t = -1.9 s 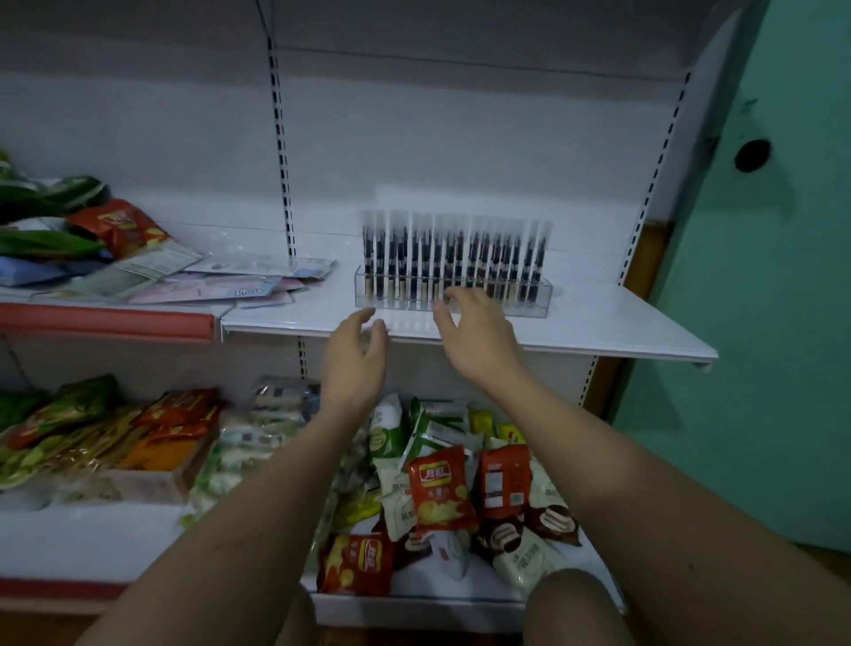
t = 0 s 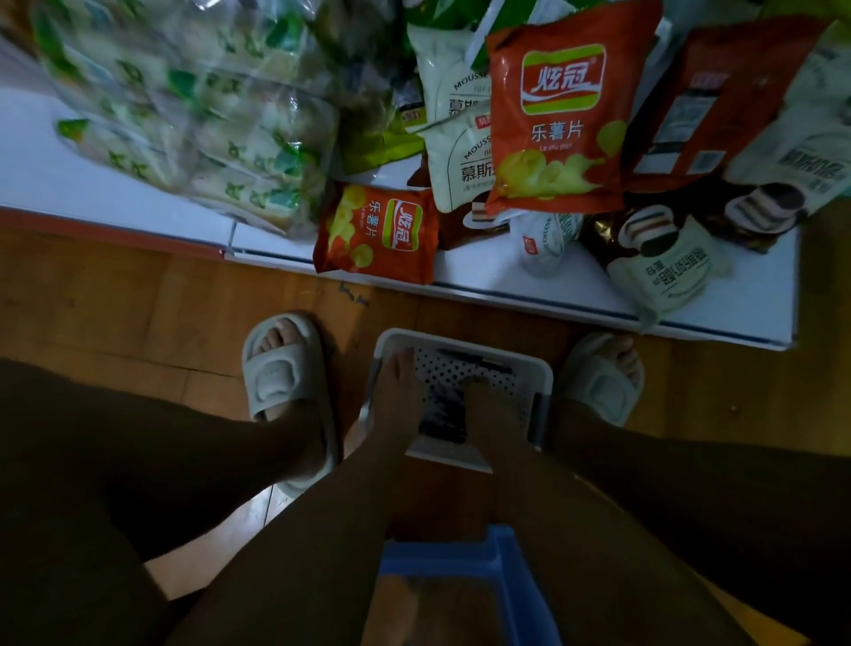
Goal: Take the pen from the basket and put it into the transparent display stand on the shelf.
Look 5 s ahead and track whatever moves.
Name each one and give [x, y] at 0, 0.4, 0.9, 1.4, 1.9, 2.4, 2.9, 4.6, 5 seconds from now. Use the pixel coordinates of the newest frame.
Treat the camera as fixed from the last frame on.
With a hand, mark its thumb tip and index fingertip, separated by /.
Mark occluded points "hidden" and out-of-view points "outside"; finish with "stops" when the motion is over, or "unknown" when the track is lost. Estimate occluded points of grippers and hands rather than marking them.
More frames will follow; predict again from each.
black pen with clear cap: hidden [469, 387] [531, 388] hidden hidden hidden hidden hidden hidden
left hand: [408, 347]/[415, 354] [397, 327]/[417, 341] [408, 257]/[434, 239] unknown
right hand: [464, 396]/[466, 389] [472, 386]/[466, 371] [533, 323]/[533, 321] unknown

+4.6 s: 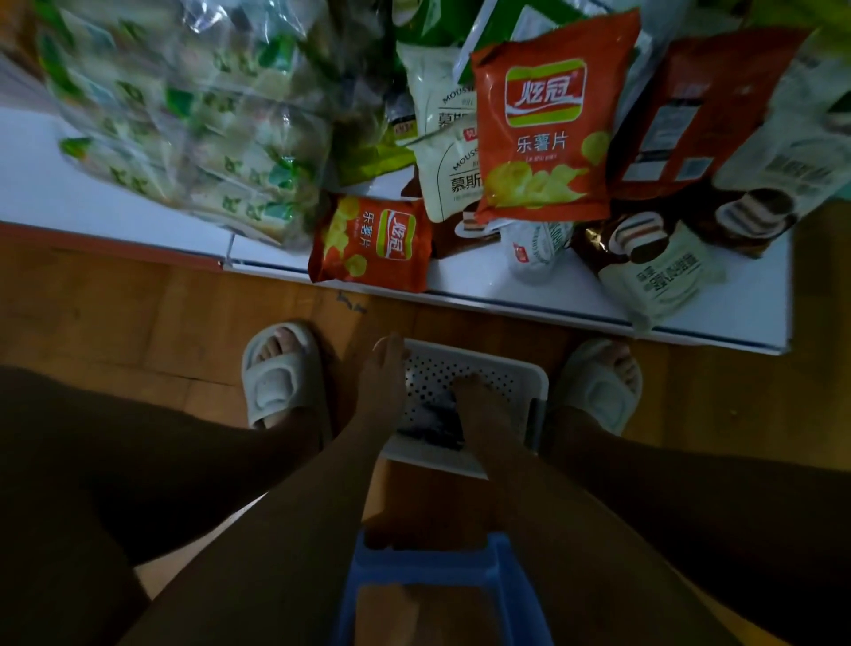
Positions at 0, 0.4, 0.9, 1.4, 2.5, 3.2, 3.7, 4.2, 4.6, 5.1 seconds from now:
black pen with clear cap: hidden [465, 365] [740, 61] hidden hidden hidden hidden hidden hidden hidden
left hand: [393, 334]/[415, 342] [400, 302]/[416, 305] unknown
right hand: [458, 397]/[457, 386] [458, 369]/[453, 341] unknown

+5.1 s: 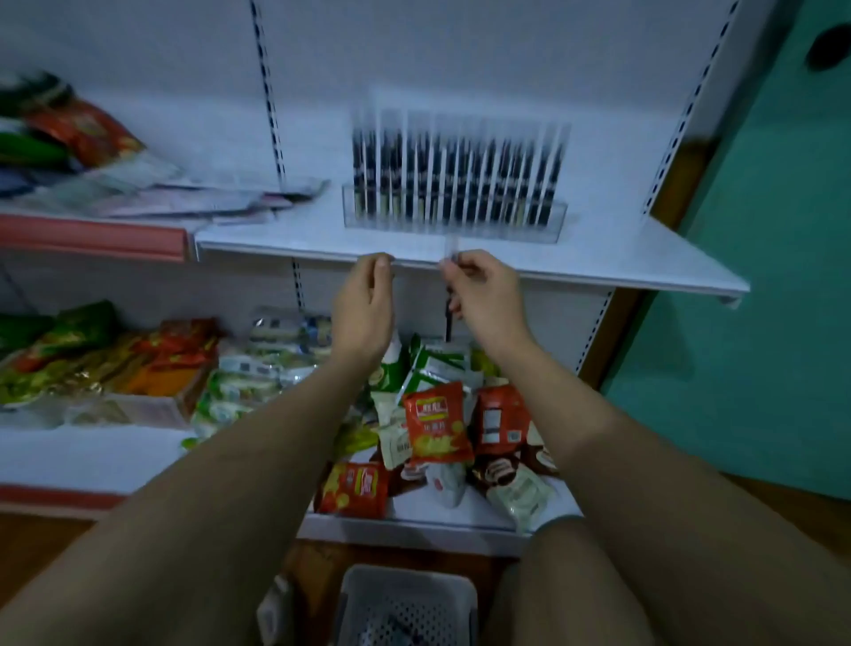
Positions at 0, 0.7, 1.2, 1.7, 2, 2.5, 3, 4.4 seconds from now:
black pen with clear cap: [449, 296] [500, 142] [499, 182] hidden hidden hidden hidden hidden
left hand: [381, 259]/[395, 264] [401, 200]/[345, 163] [394, 207]/[335, 169] [405, 349]/[398, 331] [384, 464]/[384, 468] [374, 567]/[382, 586] [374, 610]/[368, 605] [402, 172]/[363, 147]
right hand: [446, 264]/[444, 275] [519, 100]/[517, 92] [507, 174]/[497, 180] [455, 322]/[455, 303] [424, 479]/[435, 453] [420, 638]/[418, 637] [412, 619]/[412, 623] [546, 108]/[546, 133]

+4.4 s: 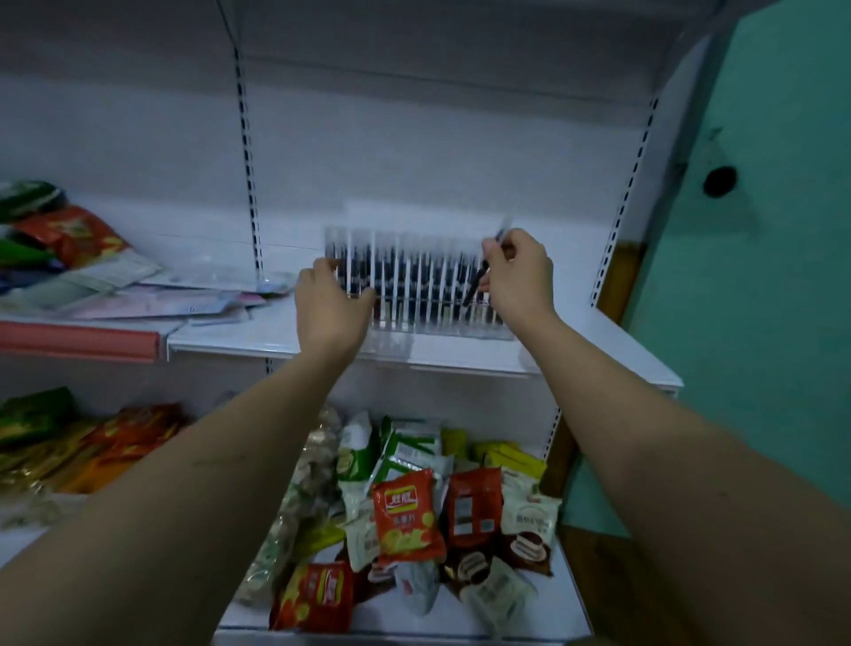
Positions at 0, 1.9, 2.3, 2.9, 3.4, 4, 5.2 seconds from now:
black pen with clear cap: hidden hidden hidden hidden [388, 643] [442, 400] [479, 262]
left hand: [369, 284]/[334, 261] [324, 564]/[322, 557] outside outside [340, 610]/[341, 600] [362, 387]/[364, 369] [369, 311]/[320, 286]
right hand: [491, 239]/[491, 260] [383, 599]/[388, 576] outside outside [377, 644]/[386, 643] [435, 381]/[434, 380] [483, 229]/[483, 237]

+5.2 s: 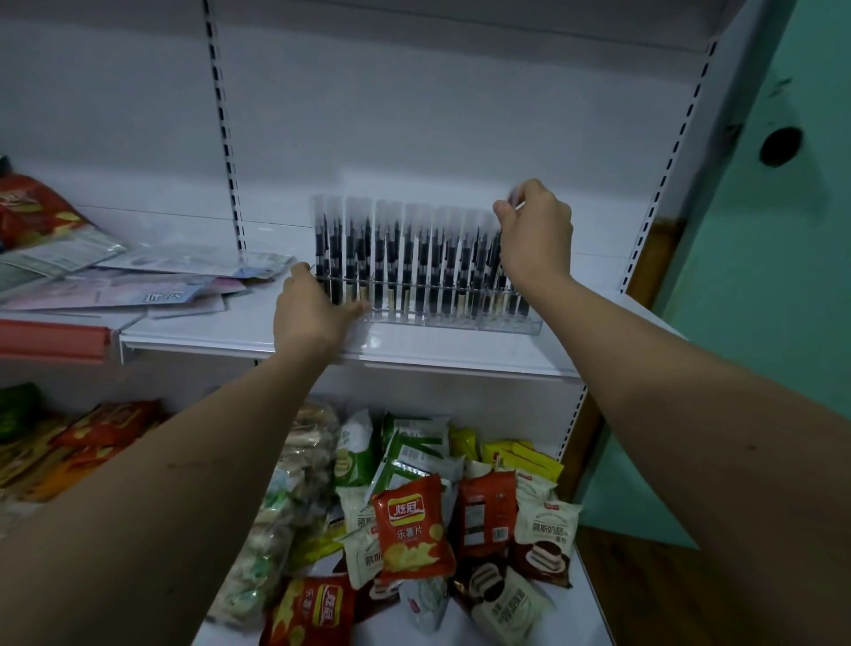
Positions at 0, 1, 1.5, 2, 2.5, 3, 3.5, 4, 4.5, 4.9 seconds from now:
black pen with clear cap: hidden hidden hidden hidden outside [475, 363] [537, 221] [518, 263] [511, 265] hidden
left hand: [368, 300]/[309, 270] [336, 557]/[334, 533] outside outside [333, 624]/[346, 632] [340, 319]/[342, 313] [366, 288]/[310, 252] [351, 291]/[306, 263] [353, 300]/[309, 273] [333, 333]/[323, 309]
right hand: [510, 198]/[510, 209] [398, 546]/[397, 529] outside outside outside [478, 328]/[476, 338] [546, 194]/[548, 205] [525, 235]/[528, 250] [515, 255]/[519, 266] [493, 312]/[504, 310]

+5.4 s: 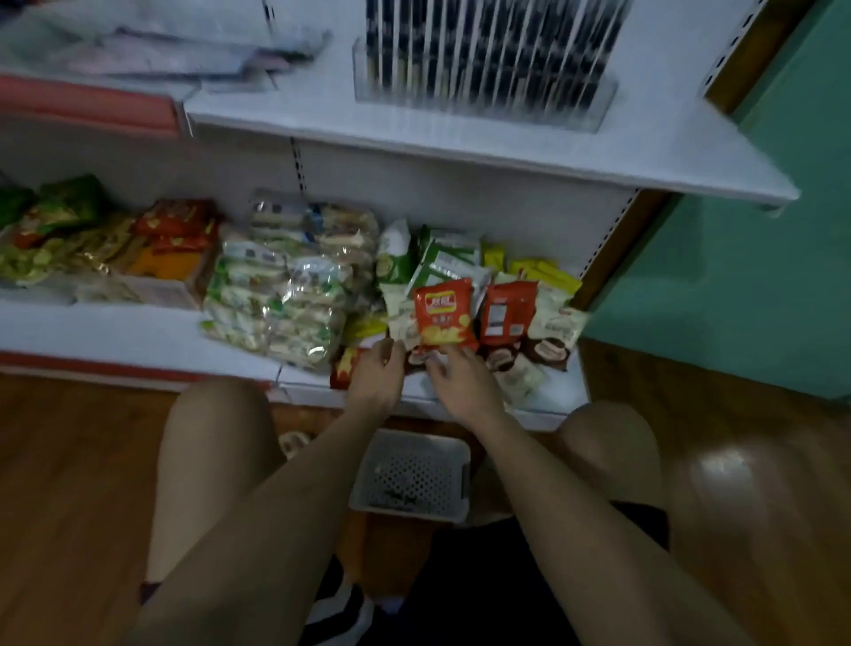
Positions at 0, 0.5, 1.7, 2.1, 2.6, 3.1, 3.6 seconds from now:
black pen with clear cap: hidden hidden [451, 384] [463, 295] [573, 65] outside [610, 27]
left hand: [398, 340]/[401, 347] [388, 455]/[387, 466] [384, 340]/[391, 348] [382, 226]/[395, 238] [386, 5]/[401, 20] [371, 34]/[340, 15] [369, 57]/[342, 27]
right hand: [429, 356]/[439, 348] [415, 501]/[419, 509] [440, 380]/[436, 402] [466, 314]/[451, 296] [580, 64]/[558, 69] outside [614, 24]/[614, 26]

